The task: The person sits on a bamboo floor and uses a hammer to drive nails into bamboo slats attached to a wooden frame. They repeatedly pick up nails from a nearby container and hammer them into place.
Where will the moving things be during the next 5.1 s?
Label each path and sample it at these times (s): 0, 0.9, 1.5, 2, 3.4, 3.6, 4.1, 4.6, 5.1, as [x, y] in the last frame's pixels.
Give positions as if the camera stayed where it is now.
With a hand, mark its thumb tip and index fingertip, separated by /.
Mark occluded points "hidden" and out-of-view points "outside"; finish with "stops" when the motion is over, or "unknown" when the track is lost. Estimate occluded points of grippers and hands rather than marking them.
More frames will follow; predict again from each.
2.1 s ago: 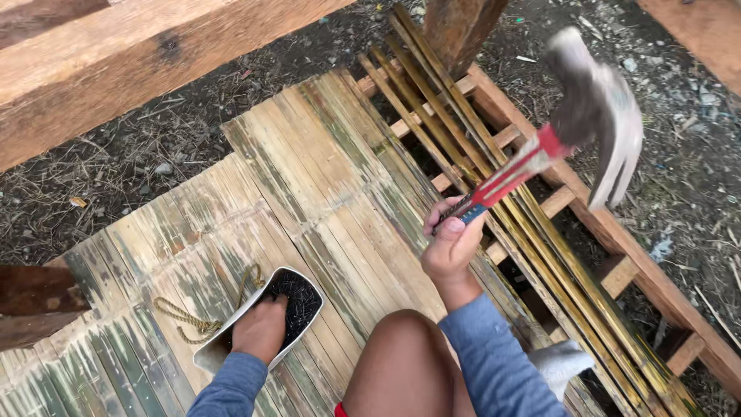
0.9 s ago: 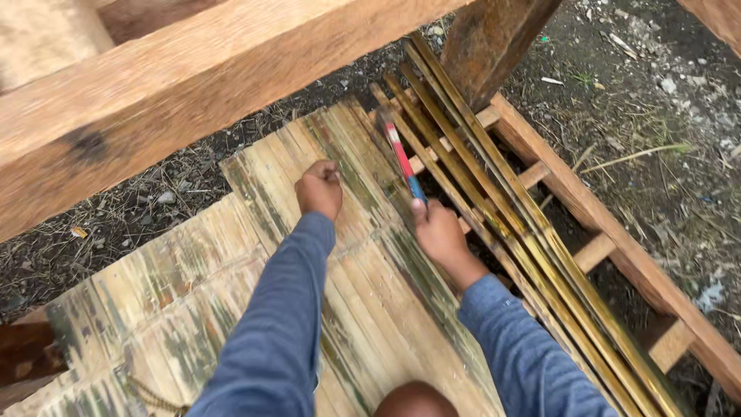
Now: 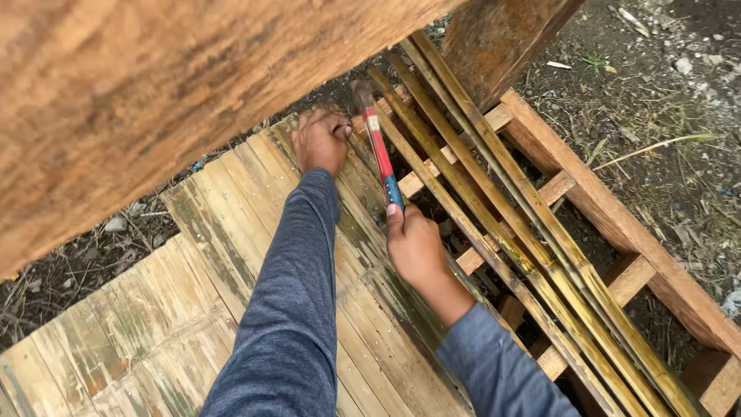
claw hammer with red and blue handle: [379, 145] [405, 144] [407, 161] outside outside outside outside outside outside
left hand: [352, 129]/[351, 125] [326, 141]/[318, 117] [327, 129]/[318, 111] [343, 355]/[343, 340] outside outside outside outside outside
right hand: [393, 206]/[399, 227] [409, 229]/[410, 239] [413, 216]/[415, 236] outside outside outside outside outside outside

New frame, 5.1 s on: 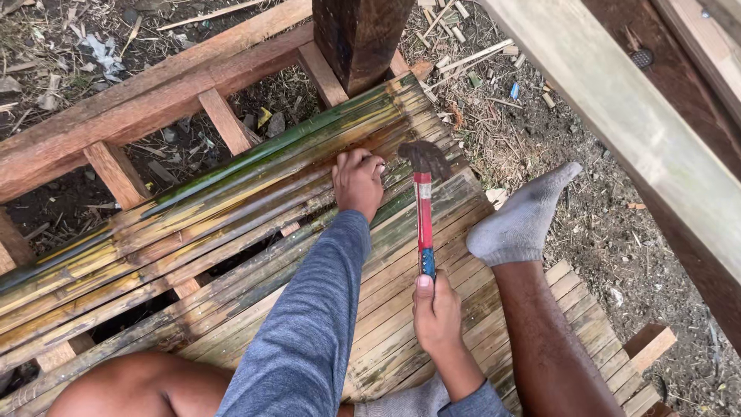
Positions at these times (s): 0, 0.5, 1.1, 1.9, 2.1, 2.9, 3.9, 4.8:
claw hammer with red and blue handle: [425, 218] [412, 204] [451, 267] [442, 226] [448, 228] [459, 229] [360, 303] [348, 253]
left hand: [381, 170]/[381, 164] [381, 169]/[381, 164] [243, 255]/[243, 237] [245, 256]/[242, 251] [251, 257]/[246, 252] [248, 255]/[242, 247] outside outside
right hand: [423, 277]/[422, 290] [418, 263]/[420, 275] [454, 317]/[452, 338] [437, 298]/[436, 305] [437, 281]/[440, 280] [439, 265]/[439, 265] [382, 339]/[388, 354] [360, 302]/[365, 315]

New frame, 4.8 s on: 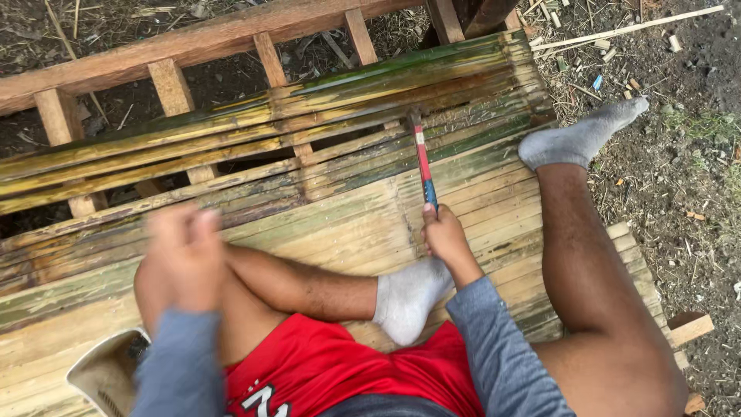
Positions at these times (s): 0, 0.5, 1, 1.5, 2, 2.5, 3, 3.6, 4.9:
claw hammer with red and blue handle: [424, 164] [423, 173] [420, 170] [440, 168] [428, 165] [450, 168] [475, 178] [406, 179] [344, 196]
left hand: [210, 218]/[198, 219] [391, 142]/[390, 136] [389, 140]/[388, 134] [368, 153]/[370, 139] [359, 151]/[356, 147] [357, 159]/[354, 150] [298, 199]/[289, 176] [156, 353]/[160, 344] [216, 209]/[208, 197]
right hand: [426, 205]/[426, 220] [431, 214]/[430, 230] [423, 212]/[423, 227] [438, 217]/[432, 230] [429, 210]/[427, 223] [437, 224]/[429, 227] [445, 226]/[439, 228] [413, 216]/[419, 230] [360, 237]/[372, 251]

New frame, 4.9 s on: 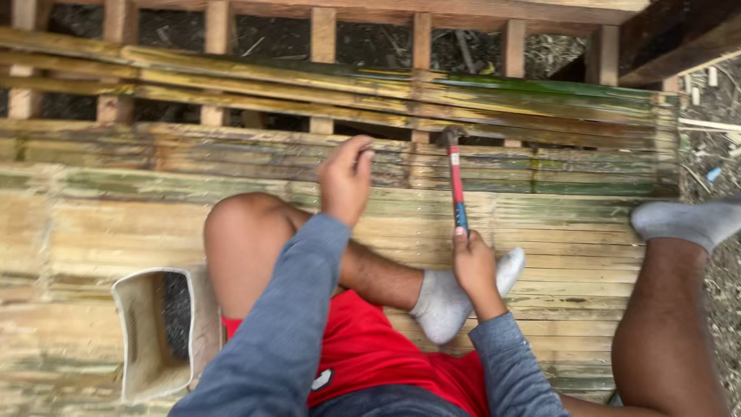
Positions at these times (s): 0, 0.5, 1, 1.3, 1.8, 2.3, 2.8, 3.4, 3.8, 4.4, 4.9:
claw hammer with red and blue handle: [456, 185] [468, 191] [523, 211] [527, 195] [553, 223] [514, 174] [403, 172] [380, 183] [380, 170] [367, 173] [376, 168]
small nail: [372, 148] [423, 142] hidden hidden hidden hidden hidden hidden hidden hidden hidden
small nail: hidden hidden hidden hidden hidden hidden hidden [318, 126] [331, 134] [322, 140] hidden
left hand: [363, 155]/[362, 141] [419, 146]/[420, 142] [410, 151]/[407, 138] [408, 155]/[405, 141] [395, 154]/[391, 135] [162, 277]/[162, 272] [190, 278]/[184, 278] [313, 130]/[316, 122] [326, 138]/[329, 131] [315, 139]/[316, 133] [286, 133]/[281, 130]
right hand: [459, 228]/[461, 246] [462, 241]/[457, 248] [488, 250]/[477, 244] [485, 253]/[473, 244] [487, 259]/[476, 246] [467, 227]/[461, 223] [413, 218]/[414, 233] [399, 224]/[406, 239] [391, 221]/[395, 230] [380, 215]/[387, 227] [387, 219]/[389, 230]

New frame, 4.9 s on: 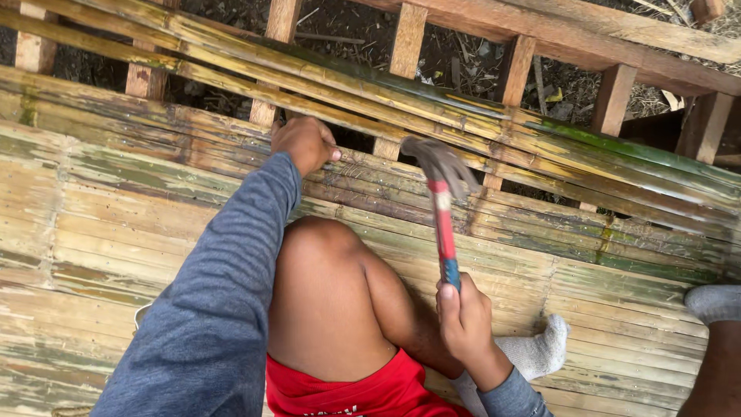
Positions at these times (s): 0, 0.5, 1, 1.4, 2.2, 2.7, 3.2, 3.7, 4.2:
claw hammer with red and blue handle: [443, 222] [491, 253] [513, 261] [572, 250] [449, 246] [437, 217] [430, 225] [425, 219] [435, 223]
small nail: hidden hidden hidden hidden hidden [361, 178] [394, 169] [390, 177] hidden
left hand: [340, 154]/[334, 148] [337, 162]/[329, 156] [331, 145]/[307, 117] [301, 250]/[301, 233] [293, 267]/[295, 256] [349, 174]/[352, 158] [389, 170]/[389, 165] [386, 174]/[389, 167] [351, 172]/[348, 169]
right hand: [450, 286]/[445, 294] [463, 297]/[450, 291] [503, 329]/[490, 329] [536, 326]/[524, 320] [470, 300]/[474, 309] [445, 267]/[449, 278] [441, 279]/[443, 289] [436, 276]/[438, 287] [442, 281]/[443, 292]

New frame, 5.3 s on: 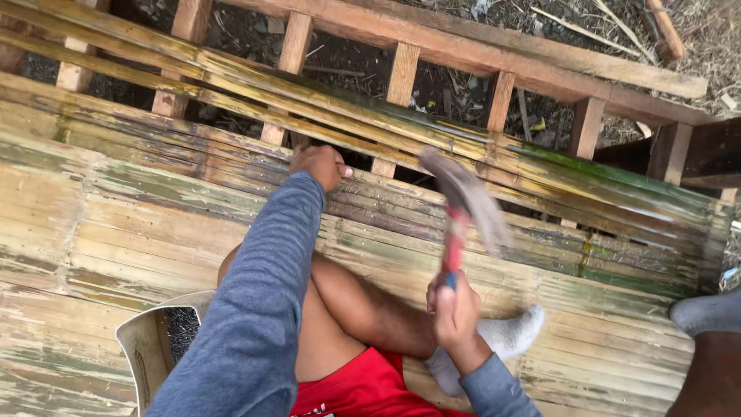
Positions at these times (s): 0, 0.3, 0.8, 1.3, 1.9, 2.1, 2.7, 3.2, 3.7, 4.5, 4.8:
claw hammer with red and blue handle: [455, 234] [413, 217] [401, 224] [401, 211] [327, 184] [330, 187] [316, 174] [350, 187] [378, 209] [370, 197] [324, 184]
small nail: hidden hidden hidden hidden hidden [214, 172] [265, 139] hidden hidden hidden hidden
left hand: [350, 174]/[339, 176] [346, 178]/[342, 164] [161, 319]/[162, 313] [203, 328]/[200, 327] [179, 264]/[172, 249] [207, 173]/[200, 159] [265, 146]/[254, 129] [249, 143]/[247, 132] [255, 151]/[255, 143] [230, 184]/[214, 152] [164, 328]/[141, 317]
right hand: [443, 292]/[438, 288] [422, 263]/[427, 274] [410, 266]/[415, 277] [411, 257]/[415, 269] [354, 226]/[367, 237] [354, 229]/[366, 238] [341, 225]/[352, 236] [355, 239]/[355, 247] [363, 250]/[360, 248] [359, 233]/[357, 229] [349, 220]/[362, 221]

